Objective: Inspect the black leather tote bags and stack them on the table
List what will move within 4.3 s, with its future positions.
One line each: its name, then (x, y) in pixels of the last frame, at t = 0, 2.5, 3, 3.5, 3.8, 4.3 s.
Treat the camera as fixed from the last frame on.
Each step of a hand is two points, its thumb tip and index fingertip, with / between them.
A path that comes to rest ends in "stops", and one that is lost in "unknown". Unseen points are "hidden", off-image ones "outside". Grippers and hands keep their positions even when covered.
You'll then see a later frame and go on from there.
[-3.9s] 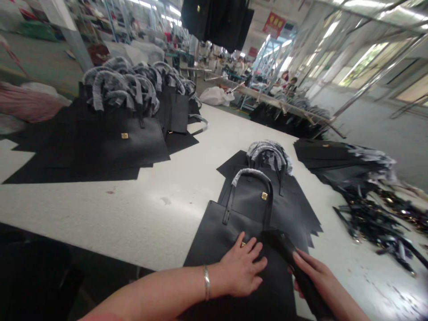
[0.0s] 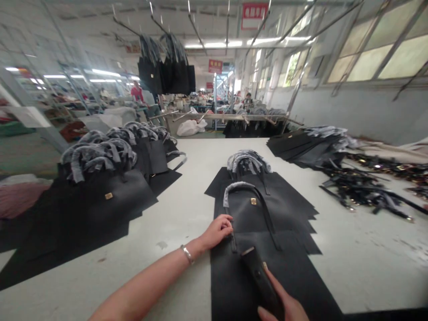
black handheld thread trimmer: (262, 284) hidden (260, 276) (257, 276) (309, 279) outside
black leather tote bag: (271, 281) hidden (281, 314) (279, 319) (250, 300) (246, 292)

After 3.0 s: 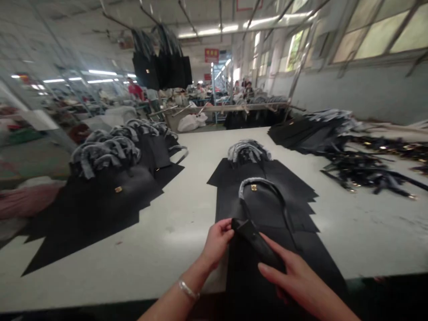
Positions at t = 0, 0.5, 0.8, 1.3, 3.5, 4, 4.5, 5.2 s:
black handheld thread trimmer: (259, 247) (257, 247) (305, 249) (347, 296) hidden (352, 261) (337, 268) (338, 248)
black leather tote bag: (278, 276) (276, 280) (251, 268) (247, 262) (235, 220) (243, 245) (241, 250) (239, 250)
left hand: (240, 232)/(242, 221) (237, 237)/(240, 224) (216, 219)/(215, 211) (253, 234)/(259, 225) (262, 199)/(260, 196) (293, 223)/(296, 218) (286, 228)/(289, 223) (283, 225)/(289, 221)
right hand: (259, 260)/(258, 232) (250, 250)/(250, 228) (286, 237)/(289, 223) (337, 283)/(335, 274) unknown

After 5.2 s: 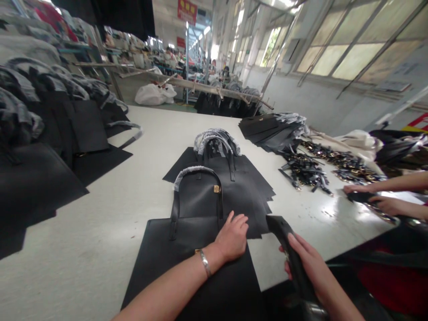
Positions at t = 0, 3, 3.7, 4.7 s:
black handheld thread trimmer: (293, 259) (297, 306) (269, 270) (215, 271)
black leather tote bag: (194, 267) (230, 308) (219, 290) (212, 281)
left hand: (245, 233)/(251, 227) (211, 246)/(213, 234) (240, 304)/(241, 268) (237, 296)/(236, 286)
right hand: (284, 233)/(281, 235) (299, 315)/(293, 276) (251, 241)/(249, 242) (195, 253)/(197, 239)

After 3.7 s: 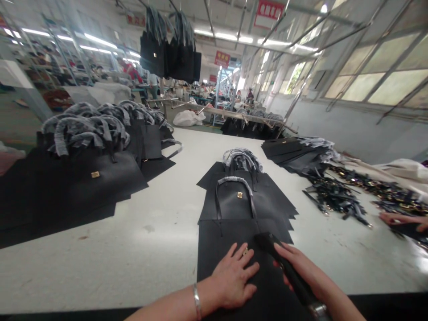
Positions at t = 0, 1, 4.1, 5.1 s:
black handheld thread trimmer: (288, 269) (239, 257) (301, 263) hidden
black leather tote bag: (244, 267) (240, 263) (138, 223) (138, 223)
black leather tote bag: (242, 205) (242, 205) (242, 205) (247, 225)
left hand: (260, 291)/(262, 265) (256, 289)/(256, 283) (211, 230)/(212, 218) (288, 249)/(288, 238)
right hand: (271, 241)/(269, 245) (226, 237)/(224, 232) (293, 263)/(294, 282) unknown

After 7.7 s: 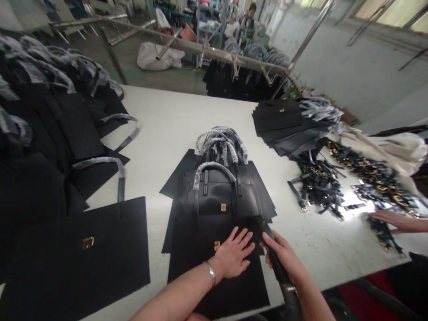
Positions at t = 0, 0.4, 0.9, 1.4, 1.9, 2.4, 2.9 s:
black handheld thread trimmer: (275, 256) (274, 244) (268, 260) (270, 244) (267, 250) (245, 265) hidden
black leather tote bag: (217, 265) (219, 264) (230, 266) (228, 269) (227, 270) (241, 269) (238, 266)
left hand: (253, 263)/(256, 245) (254, 263)/(257, 244) (260, 270)/(261, 264) (246, 278)/(251, 261) (247, 279)/(252, 263) (238, 284)/(243, 279) (226, 283)/(231, 267)
right hand: (264, 231)/(264, 233) (263, 220)/(262, 223) (259, 247)/(257, 240) (261, 230)/(260, 224) (258, 234)/(259, 228) (237, 261)/(243, 245) unknown

